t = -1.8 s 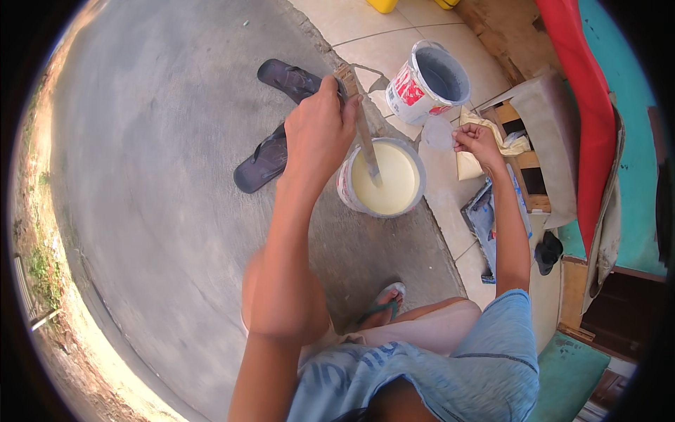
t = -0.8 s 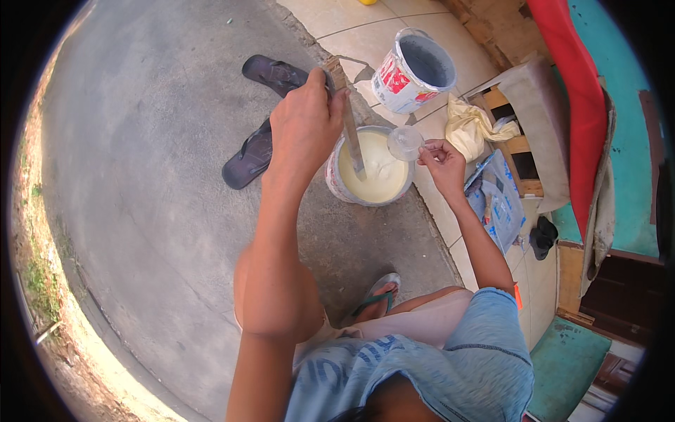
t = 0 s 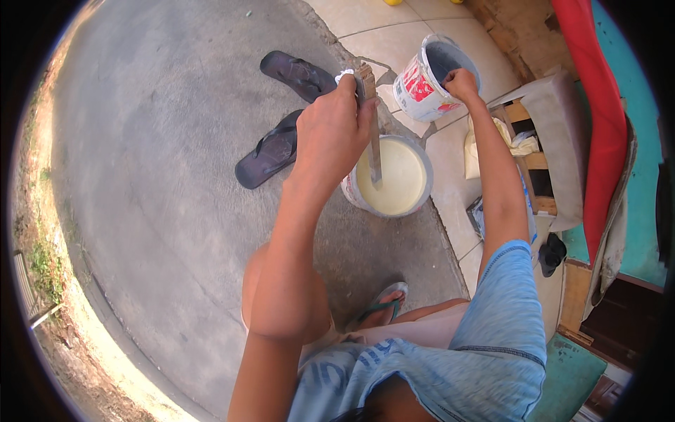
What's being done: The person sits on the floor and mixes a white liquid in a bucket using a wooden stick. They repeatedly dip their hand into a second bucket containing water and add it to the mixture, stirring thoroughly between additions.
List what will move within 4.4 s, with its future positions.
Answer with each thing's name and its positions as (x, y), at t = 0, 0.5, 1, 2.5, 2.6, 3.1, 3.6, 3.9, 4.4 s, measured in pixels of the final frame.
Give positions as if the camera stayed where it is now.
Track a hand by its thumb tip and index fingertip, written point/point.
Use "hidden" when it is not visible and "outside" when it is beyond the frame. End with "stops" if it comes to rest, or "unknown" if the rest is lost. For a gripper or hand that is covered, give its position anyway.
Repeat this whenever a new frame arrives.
wooden stirring stick: (373, 127) (371, 124) (372, 127) (391, 149) (407, 159) (427, 188) (422, 194) (444, 189) (442, 184)
small clear plastic cup: (440, 81) (439, 73) (456, 105) hidden hidden hidden hidden hidden hidden
left hand: (373, 102)/(351, 104) (372, 103)/(350, 103) (372, 105)/(354, 103) (402, 135)/(384, 125) (427, 158)/(419, 138) (458, 223)/(471, 209) (466, 219)/(471, 205) stops
right hand: (446, 84)/(446, 81) (450, 74)/(448, 75) (476, 110)/(474, 111) (418, 165)/(415, 133) (413, 197)/(410, 164) (409, 181)/(410, 174) (406, 189)/(409, 184) (428, 177)/(432, 172) (423, 173)/(427, 173)

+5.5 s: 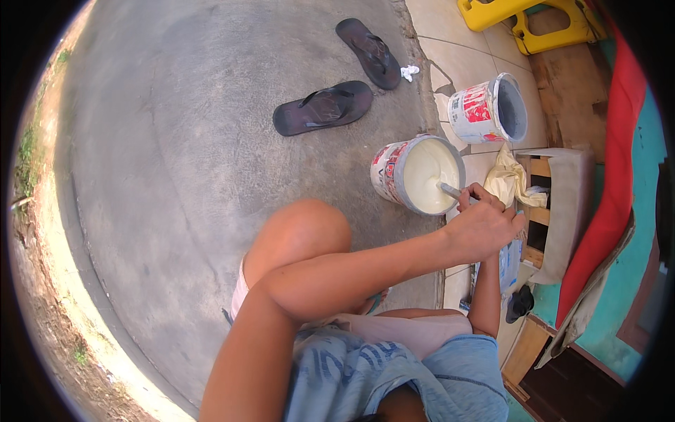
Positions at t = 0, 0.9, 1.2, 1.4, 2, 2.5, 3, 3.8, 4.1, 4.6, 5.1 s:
wooden stirring stick: (475, 203) (466, 216) (497, 192) (490, 180) (492, 189) (491, 204) (490, 214) (466, 202) (489, 202) stops
left hand: (497, 231)/(502, 220) (502, 244)/(513, 222) (499, 91)/(490, 60) (478, 66)/(467, 39) (453, 41)/(445, 23) (457, 48)/(449, 30) (464, 53)/(456, 35) (470, 57)/(461, 39) (470, 60)/(462, 42) stops
right hand: (456, 186)/(458, 189) (462, 206)/(463, 203) (475, 178)/(473, 182) (461, 164)/(458, 167) (470, 176)/(469, 180) (469, 190)/(468, 193) (466, 200)/(466, 202) (448, 189)/(448, 192) (468, 190)/(469, 194) stops

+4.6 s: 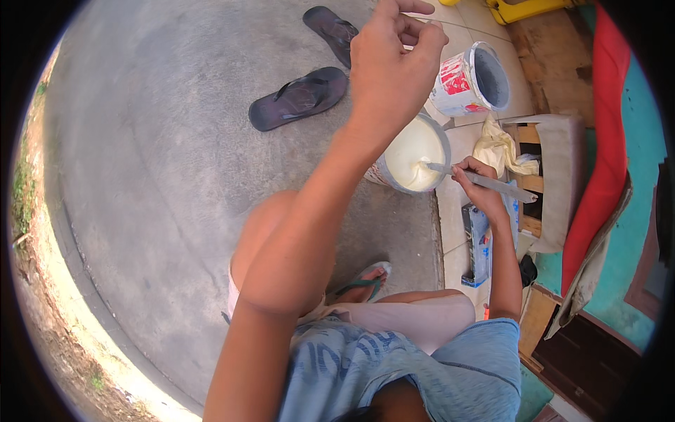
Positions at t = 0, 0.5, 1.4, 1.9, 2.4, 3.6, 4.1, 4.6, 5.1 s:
wooden stirring stick: (479, 180) (479, 179) (471, 184) (473, 184) (472, 186) (481, 158) (469, 122) (484, 173) (460, 171)
left hand: (434, 27)/(426, 13) (436, 30)/(427, 15) (436, 31)/(427, 14) (440, 33)/(432, 11) (445, 37)/(436, 20) (451, 43)/(442, 25) (454, 40)/(445, 25) (448, 37)/(438, 22) (456, 46)/(446, 28)
right hand: (453, 169)/(453, 172) (454, 170)/(455, 173) (446, 175)/(447, 180) (448, 177)/(448, 180) (446, 176)/(448, 178) (458, 148)/(459, 154) (429, 126)/(432, 130) (460, 164)/(464, 170) (437, 158)/(439, 158)

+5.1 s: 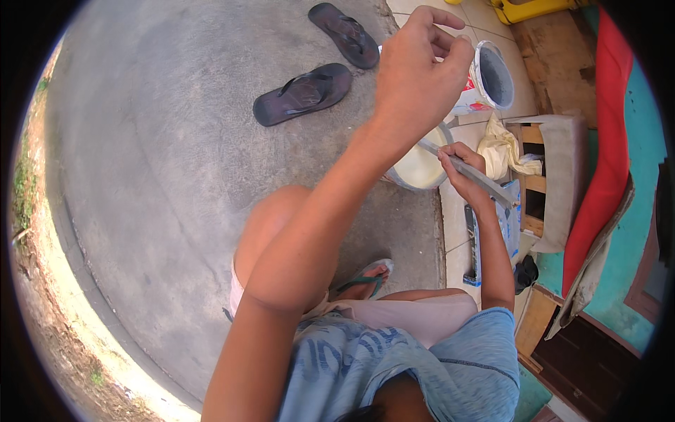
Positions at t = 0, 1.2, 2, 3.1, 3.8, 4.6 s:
wooden stirring stick: (464, 169) (481, 167) (468, 160) (466, 161) (480, 157) (497, 115)
right hand: (440, 156)/(443, 155) (457, 155)/(459, 158) (441, 147)/(442, 152) (440, 150)/(442, 155) (450, 159)/(452, 161) (465, 114)/(468, 117)

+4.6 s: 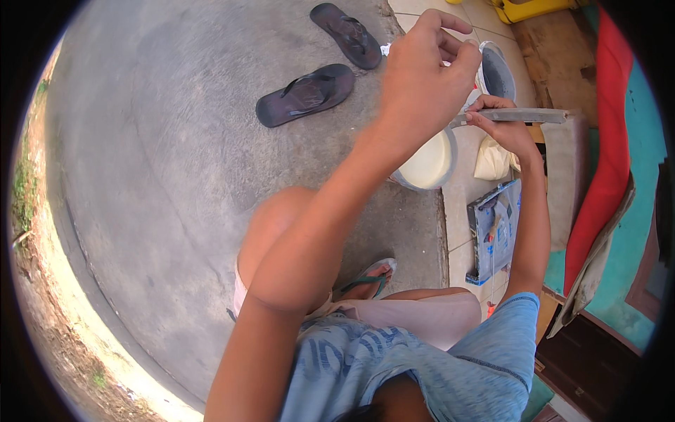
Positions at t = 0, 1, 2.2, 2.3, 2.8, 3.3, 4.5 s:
wooden stirring stick: (500, 115) (510, 133) (469, 157) (479, 162) (469, 162) (460, 172) (465, 162)
right hand: (469, 115)/(472, 118) (505, 123)/(505, 132) (442, 145)/(447, 149) (452, 150)/(458, 155) (441, 150)/(444, 151) (436, 157)/(438, 159) (443, 149)/(444, 154)

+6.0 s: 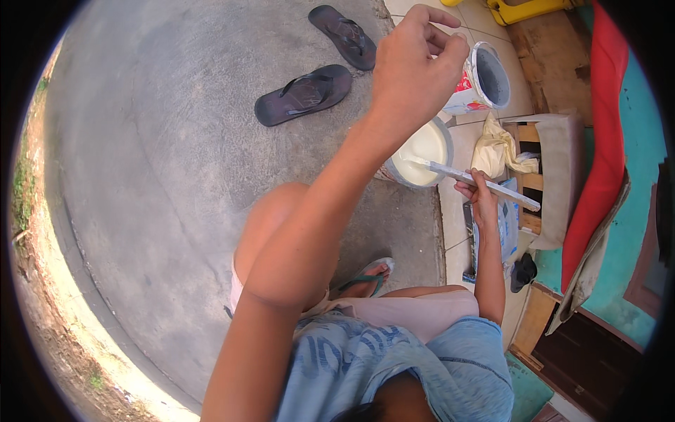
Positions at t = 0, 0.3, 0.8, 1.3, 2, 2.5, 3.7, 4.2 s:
wooden stirring stick: (467, 178) (483, 179) (528, 194) (477, 164) (461, 177) (462, 173) (474, 168) (467, 163)
right hand: (474, 171)/(468, 173) (520, 191)/(513, 188) (564, 221)/(559, 215) (468, 152)/(465, 159) (438, 164)/(438, 168) (440, 160)/(441, 165) (451, 155)/(453, 160) (446, 151)/(446, 155)

